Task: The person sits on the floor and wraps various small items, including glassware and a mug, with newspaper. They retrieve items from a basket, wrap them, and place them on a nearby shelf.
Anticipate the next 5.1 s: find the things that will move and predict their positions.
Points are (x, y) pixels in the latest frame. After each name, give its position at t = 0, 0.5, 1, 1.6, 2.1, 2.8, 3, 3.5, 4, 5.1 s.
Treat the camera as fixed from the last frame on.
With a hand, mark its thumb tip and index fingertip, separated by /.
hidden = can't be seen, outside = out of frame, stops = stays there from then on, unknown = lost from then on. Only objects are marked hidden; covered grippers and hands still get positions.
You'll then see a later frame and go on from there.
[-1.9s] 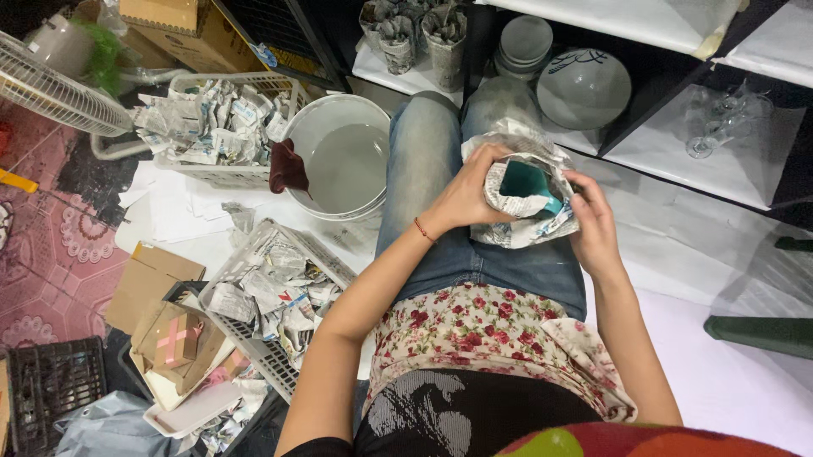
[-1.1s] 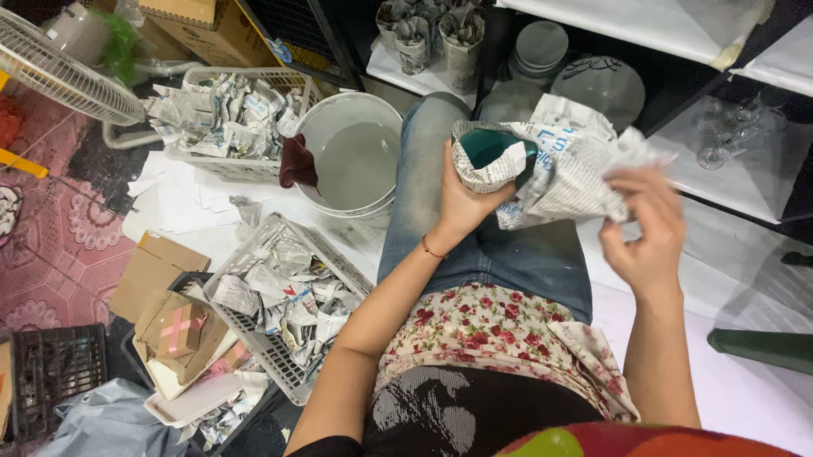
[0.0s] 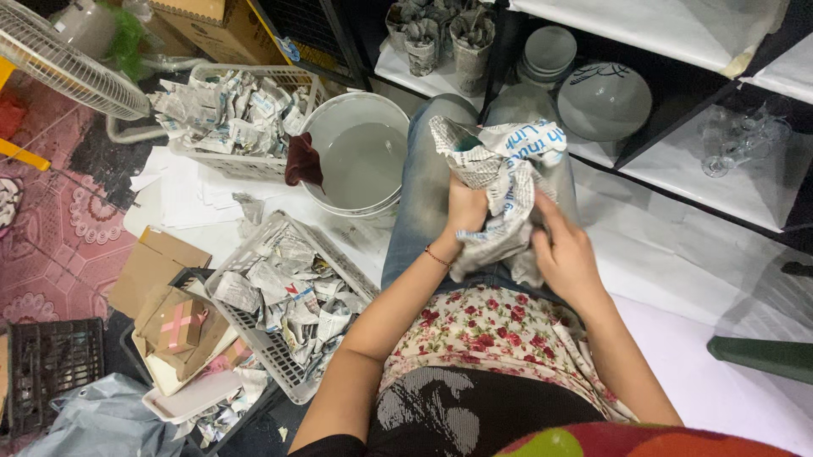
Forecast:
teal mug: (475, 150) (496, 149) (484, 185) (504, 199) (492, 169) (517, 179) (545, 149) (586, 162) (578, 169) (553, 203)
crumpled newspaper mug wrapper: (506, 188) (519, 196) (513, 216) (537, 204) (530, 189) (539, 189) (539, 188) (562, 196) (560, 203) (542, 219)
left hand: (501, 176)/(486, 148) (488, 200)/(496, 160) (492, 221)/(499, 192) (518, 236)/(511, 171) (501, 209)/(507, 185) (518, 215)/(529, 187) (483, 208)/(519, 166) (496, 196)/(510, 180) (507, 191)/(509, 181) (513, 168)/(488, 156)
right hand: (542, 232)/(542, 184) (549, 228)/(543, 195) (565, 241)/(541, 198) (549, 243)/(570, 182) (520, 221)/(595, 174) (521, 225)/(528, 193) (525, 202)/(531, 181) (578, 220)/(566, 183) (634, 233)/(580, 171) (613, 207)/(583, 189)

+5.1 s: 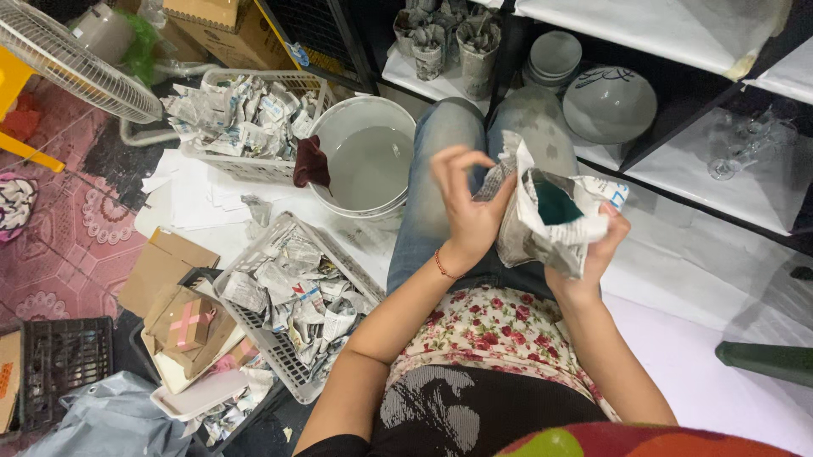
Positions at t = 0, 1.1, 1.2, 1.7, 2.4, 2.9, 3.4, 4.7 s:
teal mug: (555, 206) (536, 229) (538, 232) (569, 239) (580, 223) (569, 217) (542, 202) (427, 105)
crumpled newspaper mug wrapper: (544, 221) (538, 243) (540, 246) (559, 256) (557, 225) (548, 213) (519, 207) (425, 118)
left hand: (514, 170)/(490, 158) (550, 274)/(520, 193) (553, 278)/(526, 197) (557, 285)/(520, 231) (547, 262)/(548, 246) (568, 251)/(544, 230) (542, 240)/(518, 168) (435, 132)/(411, 109)
right hand: (615, 210)/(585, 192) (613, 210)/(573, 210) (618, 210)/(571, 215) (636, 194)/(602, 219) (637, 191)/(598, 212) (614, 185)/(585, 212) (595, 171)/(575, 186) (429, 152)/(444, 102)

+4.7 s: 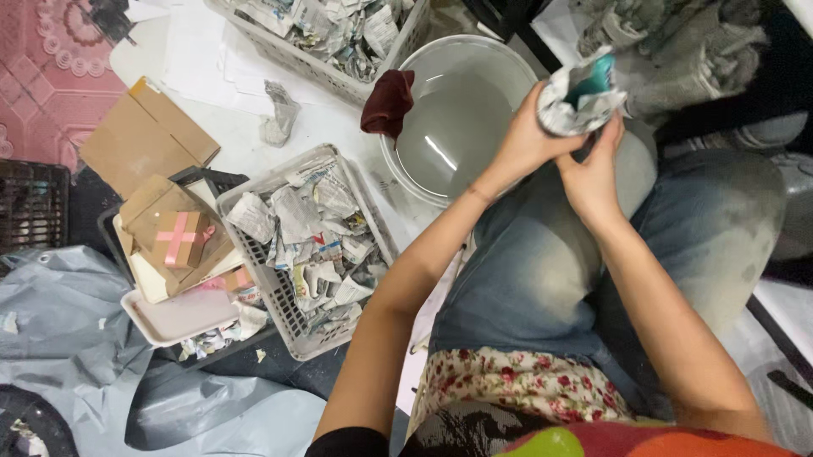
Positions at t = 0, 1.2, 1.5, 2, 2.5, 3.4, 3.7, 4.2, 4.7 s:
teal mug: (589, 89) (631, 43) (634, 34) (642, 35) (651, 40) hidden hidden hidden hidden
crumpled newspaper mug wrapper: (575, 104) (612, 51) (608, 38) (616, 39) (622, 46) hidden hidden hidden hidden
newspaper sheet with blue headline: (295, 213) (295, 213) (295, 213) (295, 213) (295, 213) (295, 213) (295, 213) (251, 219) (221, 241)
left hand: (585, 136)/(562, 80) (619, 108)/(616, 48) (585, 87)/(592, 30) (596, 48)/(614, 10) (607, 84)/(607, 53) (354, 210)/(331, 192) (293, 213)/(263, 216) (289, 220)/(267, 221) (255, 241)/(260, 239)
right hand: (552, 147)/(612, 96) (600, 94)/(621, 63) (605, 87)/(621, 82) (612, 81)/(625, 69) (617, 78)/(629, 70) (354, 202)/(343, 193) (326, 240)/(321, 243) (336, 241)/(333, 243) (326, 247)/(326, 247)

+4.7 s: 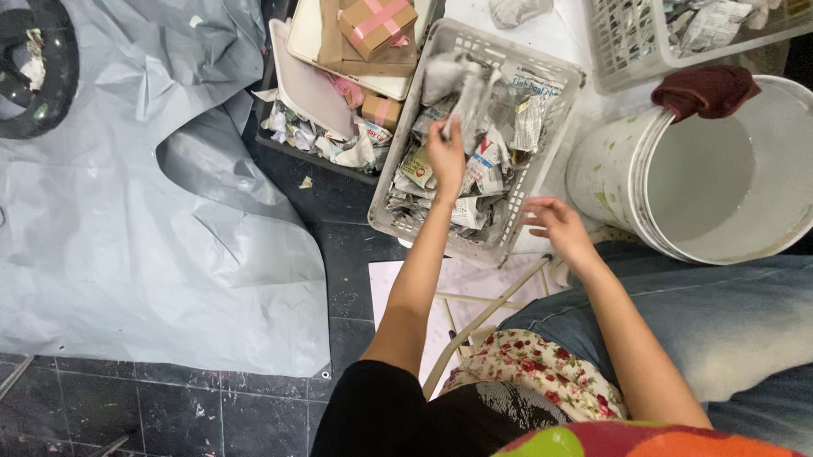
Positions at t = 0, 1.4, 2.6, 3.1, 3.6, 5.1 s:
newspaper sheet with blue headline: (467, 102) outside outside hidden hidden outside
left hand: (459, 124)/(456, 125) outside outside unknown
right hand: (538, 206)/(528, 202) outside outside outside outside outside

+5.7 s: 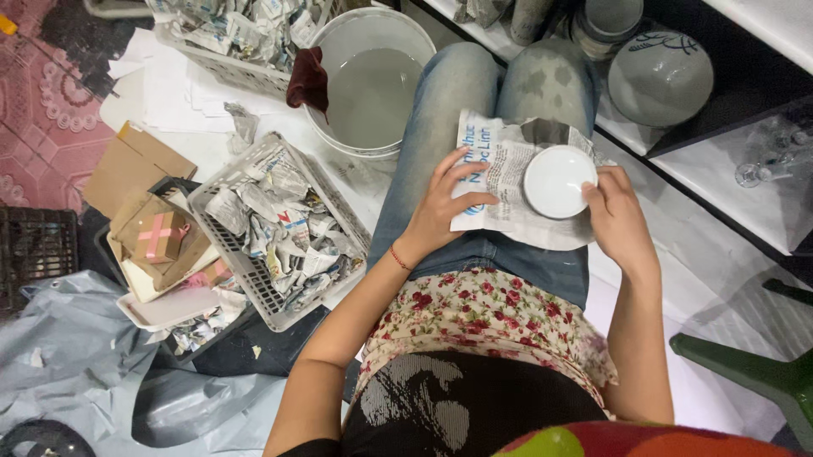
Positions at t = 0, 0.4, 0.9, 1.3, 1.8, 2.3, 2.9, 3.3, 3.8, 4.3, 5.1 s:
newspaper sheet with blue headline: (521, 178) (557, 188) (587, 188) (558, 174) (544, 174) (552, 182) (549, 187) (537, 192) (572, 203) (698, 39) outside
left hand: (483, 218)/(494, 204) (551, 195)/(558, 168) (533, 211)/(566, 179) (543, 212)/(559, 192) (520, 164)/(509, 131) (529, 200)/(545, 176) (535, 221)/(538, 187) (527, 231)/(536, 186) (553, 201)/(560, 177) (693, 53)/(687, 16) outside
right hand: (587, 183)/(588, 182) (582, 194)/(582, 183) (609, 216)/(607, 209) (556, 209)/(562, 203) (522, 238)/(532, 201) (531, 220)/(533, 210) (570, 161)/(567, 150) (535, 219)/(548, 172) (580, 201)/(579, 188) (762, 12)/(751, 37) outside

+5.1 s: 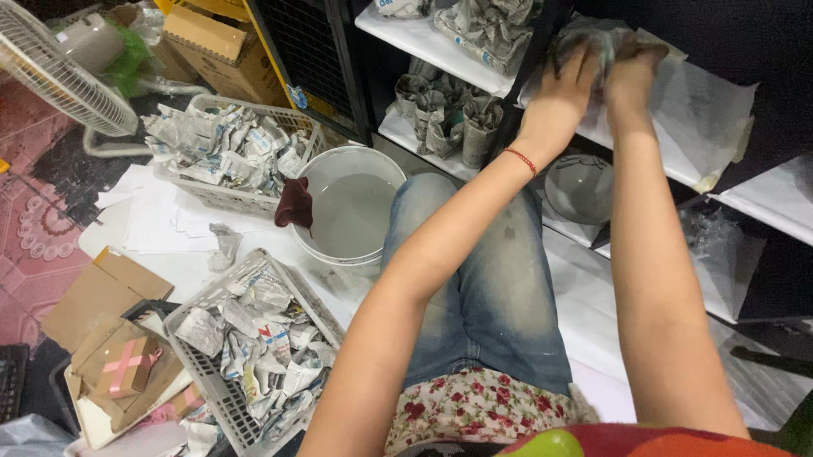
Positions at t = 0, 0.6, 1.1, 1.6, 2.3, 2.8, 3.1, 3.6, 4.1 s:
newspaper piece with red and blue logo: (277, 349) (277, 349) (277, 349) (277, 349) (271, 328) (230, 351) (212, 357) stops
folded gray newspaper scrap: hidden hidden hidden (206, 335) (206, 335) (206, 335) (259, 357) (286, 345) (252, 295)
left hand: (570, 93)/(589, 50) (577, 79)/(592, 46) (501, 178)/(515, 144) (310, 326)/(301, 318) (299, 346)/(286, 339) (253, 344)/(254, 343) (239, 376)/(246, 374) (274, 363)/(274, 367) (277, 302)/(256, 286)
right hand: (630, 26)/(644, 36) (619, 58)/(621, 21) (515, 168)/(523, 131) (311, 314)/(306, 314) (306, 336)/(304, 342) (308, 340)/(306, 343) (290, 360)/(283, 318) (302, 339)/(301, 324) (310, 340)/(307, 321)

